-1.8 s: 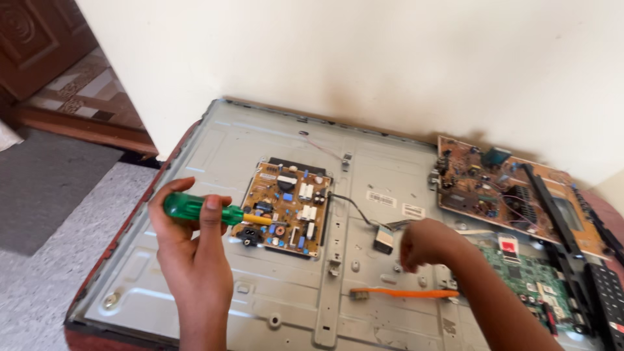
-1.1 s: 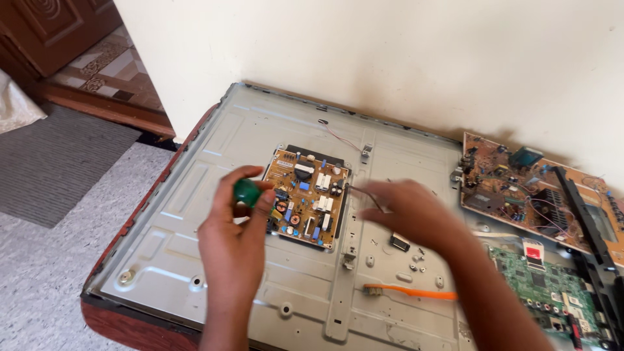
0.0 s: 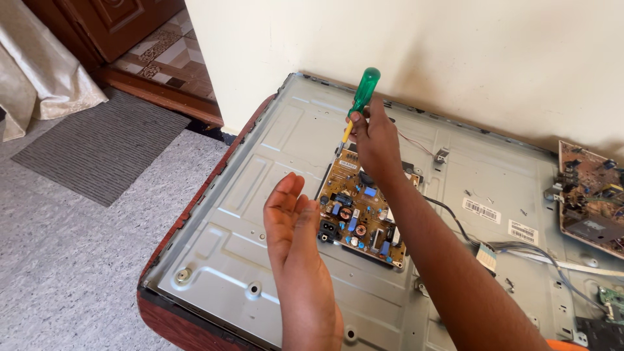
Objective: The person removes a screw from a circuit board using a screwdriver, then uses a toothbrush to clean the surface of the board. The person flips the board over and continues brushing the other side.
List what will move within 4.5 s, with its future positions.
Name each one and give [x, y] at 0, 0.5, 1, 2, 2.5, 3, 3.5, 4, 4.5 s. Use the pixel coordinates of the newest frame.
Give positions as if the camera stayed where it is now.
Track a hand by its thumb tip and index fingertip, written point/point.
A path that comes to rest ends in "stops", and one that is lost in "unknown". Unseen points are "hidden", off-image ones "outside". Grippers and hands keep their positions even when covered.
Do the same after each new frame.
green-handled screwdriver: [356, 110] [356, 111] [353, 109] [346, 112] [345, 115] [349, 104] [350, 117] [347, 114] [338, 102]
left hand: [306, 206]/[293, 179] [301, 205]/[290, 176] [299, 206]/[287, 178] [293, 205]/[280, 179] [291, 204]/[280, 177] [321, 144]/[303, 104] [368, 101]/[359, 87] [346, 87]/[357, 78] [340, 113]/[337, 96]
right hand: [354, 110]/[358, 115] [352, 112]/[358, 112] [346, 112]/[354, 100] [334, 86]/[338, 70] [334, 83]/[341, 74] [342, 100]/[359, 84] [333, 126]/[343, 116] [344, 127]/[344, 115] [340, 131]/[340, 125]

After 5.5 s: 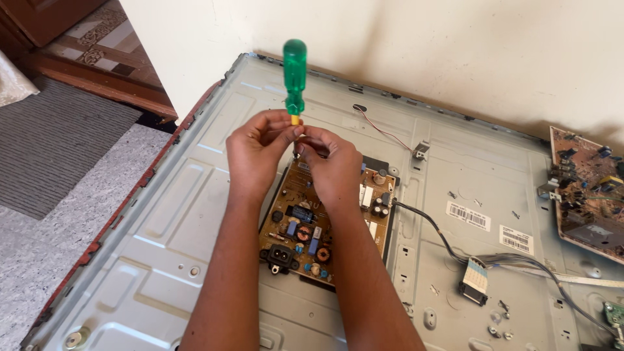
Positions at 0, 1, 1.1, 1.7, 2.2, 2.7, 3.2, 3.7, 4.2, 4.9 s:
green-handled screwdriver: [294, 103] [279, 98] [271, 99] [284, 97] [298, 99] [299, 99] [301, 103] [303, 106] [299, 104] [294, 106]
left hand: [298, 130]/[294, 113] [299, 125]/[292, 112] [297, 123]/[291, 113] [299, 128]/[295, 104] [294, 125]/[296, 106] [294, 126]/[296, 106] [299, 131]/[297, 111] [301, 129]/[304, 109] [298, 126]/[301, 111] [300, 125]/[308, 110]

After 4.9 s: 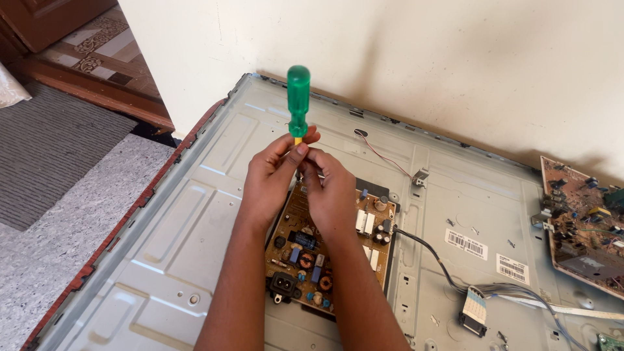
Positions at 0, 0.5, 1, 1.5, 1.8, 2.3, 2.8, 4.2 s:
green-handled screwdriver: [297, 127] [307, 125] [303, 126] [301, 122] [265, 113] [230, 108] [190, 89] [345, 293]
small metal screw: hidden hidden hidden [299, 177] [299, 175] [298, 161] [378, 226] outside
left hand: [303, 147]/[311, 132] [307, 149]/[310, 137] [305, 145]/[310, 133] [303, 147]/[310, 133] [280, 133]/[286, 120] [253, 124]/[257, 112] [209, 111]/[215, 92] [336, 338]/[340, 310]
right hand: [304, 162]/[303, 150] [305, 157]/[305, 148] [304, 160]/[304, 153] [308, 159]/[305, 151] [316, 173]/[307, 153] [299, 163]/[297, 150] [381, 237]/[377, 227] outside

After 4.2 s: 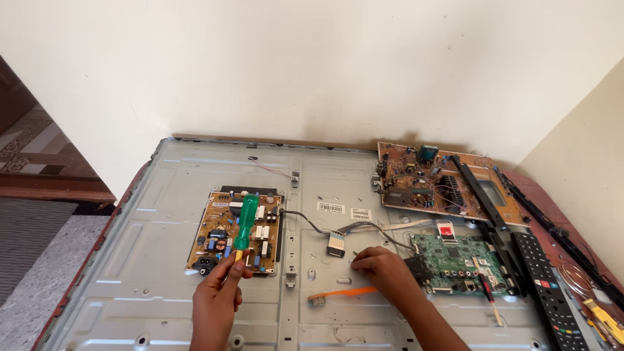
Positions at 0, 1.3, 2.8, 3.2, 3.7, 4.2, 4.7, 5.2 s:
green-handled screwdriver: [242, 242] [347, 263] outside outside outside outside outside outside
small brown power supply circuit board: [237, 232] [237, 235] [236, 223] [241, 236] [287, 270] [295, 320] [301, 310] [301, 317]
left hand: [238, 265]/[245, 255] [223, 273]/[232, 270] [238, 257]/[228, 251] [247, 284]/[233, 273] [302, 333]/[285, 317] outside outside outside
right hand: [364, 270]/[357, 267] [345, 255]/[335, 253] [420, 312]/[411, 298] [409, 309]/[404, 300] [446, 322]/[439, 315] [408, 344]/[407, 326] [426, 349]/[422, 317] [389, 322]/[388, 293]

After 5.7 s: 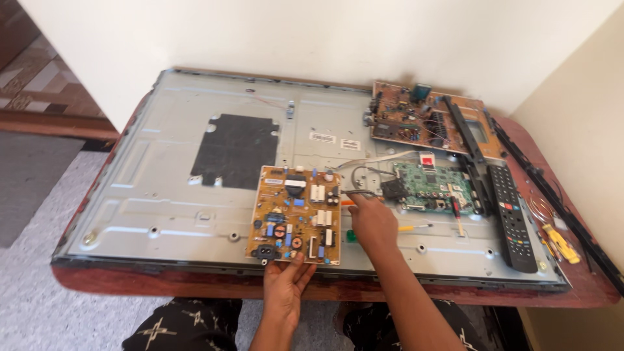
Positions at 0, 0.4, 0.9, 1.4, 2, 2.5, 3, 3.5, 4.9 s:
small brown power supply circuit board: [296, 215] [292, 216] [294, 212] [288, 198] [265, 201] [294, 212] [294, 213] [302, 212] [306, 211]
orange toothbrush: [346, 203] [344, 204] [343, 206] [342, 197] [344, 208] [341, 203] [290, 232] [295, 224] [299, 197]
left hand: [301, 253]/[292, 248] [297, 254]/[289, 251] [296, 254]/[286, 248] [292, 244]/[284, 238] [274, 240]/[263, 238] [301, 248]/[290, 241] [299, 248]/[300, 246] [298, 266]/[307, 256] [277, 239]/[263, 197]
right hand: [351, 207]/[351, 195] [350, 207]/[350, 200] [350, 208]/[345, 197] [347, 199]/[346, 195] [373, 210]/[366, 205] [363, 232]/[351, 214] [317, 249]/[301, 230] [316, 245]/[305, 222] [320, 224]/[304, 201]

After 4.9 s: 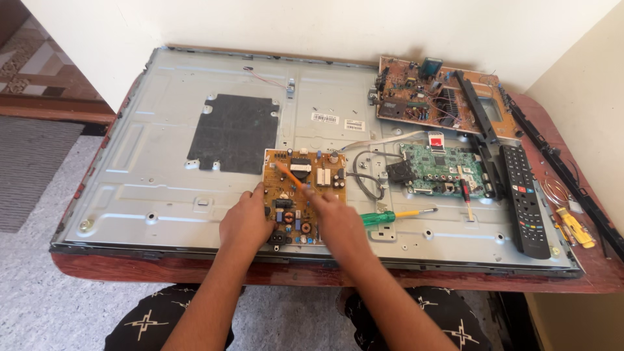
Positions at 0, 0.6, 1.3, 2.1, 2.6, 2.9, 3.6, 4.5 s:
orange toothbrush: [297, 183] [290, 188] [284, 195] [302, 195] [308, 200] [293, 198] [320, 204] [318, 176]
right hand: [319, 211]/[302, 187] [317, 214]/[298, 191] [313, 227]/[293, 194] [327, 228]/[310, 197] [334, 231]/[318, 201] [322, 221]/[302, 198] [344, 214]/[325, 200] [345, 200]/[328, 179]

